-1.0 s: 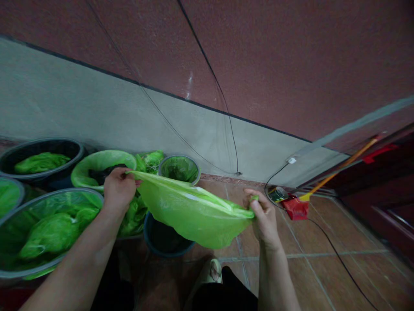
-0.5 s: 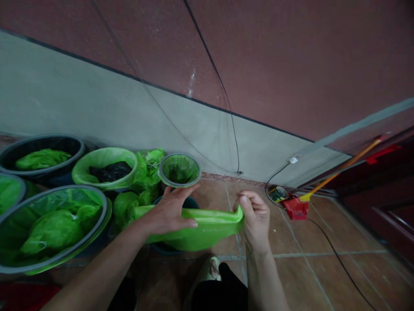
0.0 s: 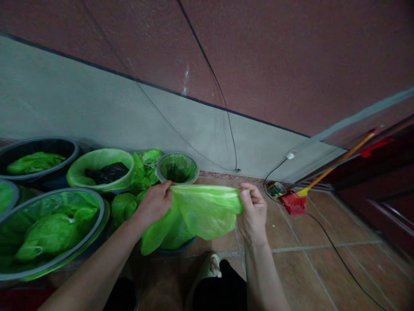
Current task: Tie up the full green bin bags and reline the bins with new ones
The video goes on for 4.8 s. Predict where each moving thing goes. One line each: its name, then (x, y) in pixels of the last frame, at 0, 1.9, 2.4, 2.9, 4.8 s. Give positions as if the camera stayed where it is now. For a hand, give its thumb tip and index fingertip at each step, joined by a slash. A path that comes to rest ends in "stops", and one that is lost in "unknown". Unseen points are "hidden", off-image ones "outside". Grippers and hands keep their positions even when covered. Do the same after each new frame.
green plastic bin bag: (193, 213) (168, 226) (179, 220) (171, 221) (177, 223)
left hand: (169, 191)/(177, 190) (175, 197)/(177, 202) (169, 223)/(168, 212) (143, 201)/(146, 192) (176, 221)/(167, 207)
right hand: (241, 190)/(240, 188) (169, 235)/(182, 211) unknown

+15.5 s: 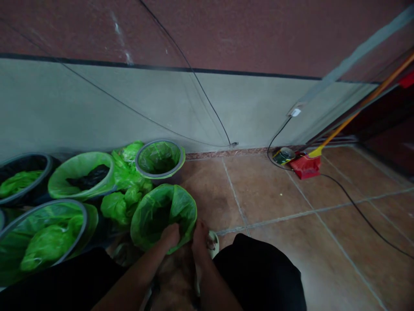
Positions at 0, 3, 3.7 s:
left hand: (177, 234)/(179, 235) (180, 200)/(182, 204) (153, 193)/(157, 194)
right hand: (198, 221)/(195, 223) (194, 188)/(191, 190) (181, 190)/(178, 192)

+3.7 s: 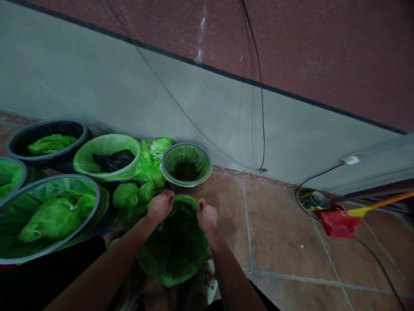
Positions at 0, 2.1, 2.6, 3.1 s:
left hand: (172, 199)/(174, 200) (181, 199)/(184, 194) (197, 211)/(206, 211) (188, 206)/(192, 211)
right hand: (200, 205)/(197, 206) (212, 218)/(211, 215) (214, 224)/(206, 222) (206, 234)/(206, 224)

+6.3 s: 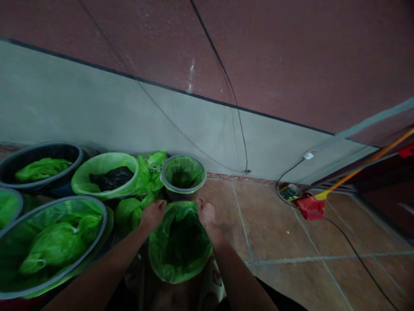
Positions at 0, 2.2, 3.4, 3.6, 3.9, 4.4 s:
left hand: (165, 202)/(166, 204) (175, 211)/(174, 206) (162, 228)/(158, 225) (169, 207)/(163, 211) (171, 208)/(168, 213) (168, 216)/(165, 207)

